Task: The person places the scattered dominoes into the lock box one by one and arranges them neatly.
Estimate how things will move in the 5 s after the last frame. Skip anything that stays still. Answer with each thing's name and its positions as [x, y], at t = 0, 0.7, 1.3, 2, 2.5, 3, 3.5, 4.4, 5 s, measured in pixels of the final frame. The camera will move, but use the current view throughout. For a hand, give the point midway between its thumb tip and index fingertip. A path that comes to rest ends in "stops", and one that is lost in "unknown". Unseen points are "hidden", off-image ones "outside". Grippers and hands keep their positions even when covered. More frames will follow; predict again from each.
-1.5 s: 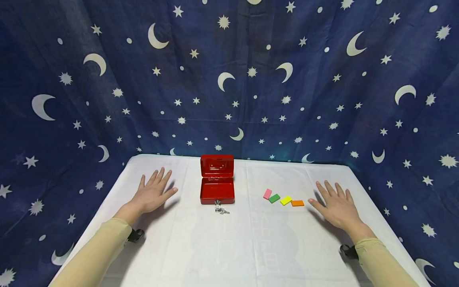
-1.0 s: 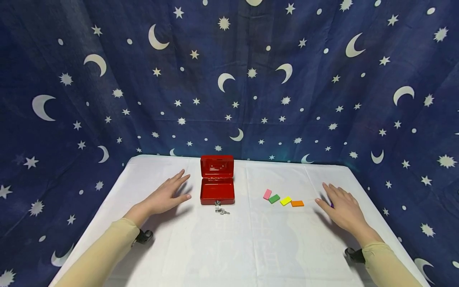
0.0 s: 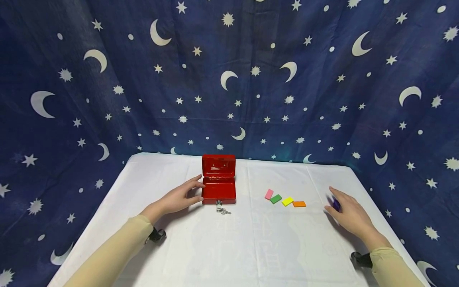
purple domino: [336, 205] [336, 205] [336, 205] [336, 205] [336, 205] [336, 205] [336, 205] [336, 205] [328, 200]
right hand: [331, 198] [335, 200] [340, 205] [342, 208] [342, 208] [342, 207] [342, 208] [342, 208] [332, 202]

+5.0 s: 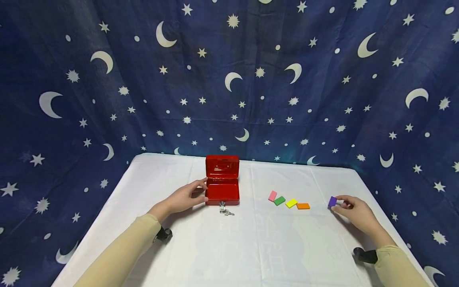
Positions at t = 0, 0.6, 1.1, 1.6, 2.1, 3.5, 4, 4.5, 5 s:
purple domino: [332, 203] [293, 194] [269, 190] [246, 187] [232, 186] [211, 191] stops
right hand: [336, 205] [297, 196] [271, 193] [249, 189] [234, 188] [213, 192] stops

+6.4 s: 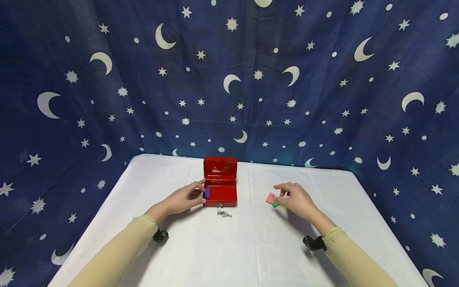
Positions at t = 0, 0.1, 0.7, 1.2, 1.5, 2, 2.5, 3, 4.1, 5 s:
right hand: [276, 194] [281, 197] [294, 205] [305, 211] [305, 213] [305, 212] [305, 213] [305, 213] [307, 211] [307, 207]

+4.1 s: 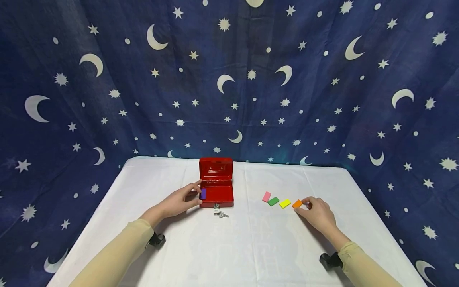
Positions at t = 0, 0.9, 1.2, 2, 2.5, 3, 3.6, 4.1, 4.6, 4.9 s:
orange domino: [297, 204] [298, 202] [298, 202] [297, 202] [298, 202] [297, 202] [297, 199] [277, 188] [253, 186] [242, 187]
right hand: [303, 209] [303, 205] [303, 205] [303, 205] [304, 206] [304, 206] [303, 202] [282, 190] [256, 189] [245, 189]

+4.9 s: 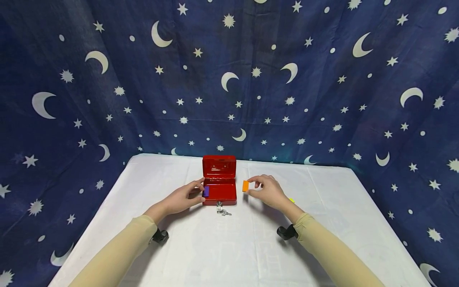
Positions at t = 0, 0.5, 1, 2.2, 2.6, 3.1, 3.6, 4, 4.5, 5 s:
orange domino: [245, 186] [234, 186] [222, 187] [211, 190] stops
right hand: [249, 188] [237, 187] [226, 188] [215, 191] [215, 193] [215, 193] [215, 193] [215, 193] [215, 193] [220, 191]

